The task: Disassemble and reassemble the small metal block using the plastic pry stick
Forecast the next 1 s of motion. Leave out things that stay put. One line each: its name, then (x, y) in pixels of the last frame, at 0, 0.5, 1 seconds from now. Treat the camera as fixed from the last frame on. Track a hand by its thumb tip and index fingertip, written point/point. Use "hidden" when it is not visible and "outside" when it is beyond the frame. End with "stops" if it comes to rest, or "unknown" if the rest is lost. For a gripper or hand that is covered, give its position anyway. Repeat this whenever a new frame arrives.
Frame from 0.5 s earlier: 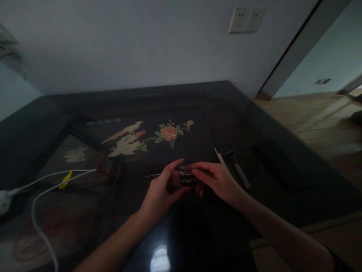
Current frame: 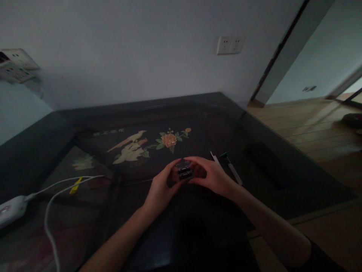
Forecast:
small metal block: (184, 170) (191, 172) (247, 164)
left hand: (182, 181)/(180, 162) (186, 184)/(183, 164) (189, 187)/(195, 176)
right hand: (189, 183)/(183, 160) (195, 183)/(189, 163) (252, 171)/(245, 157)

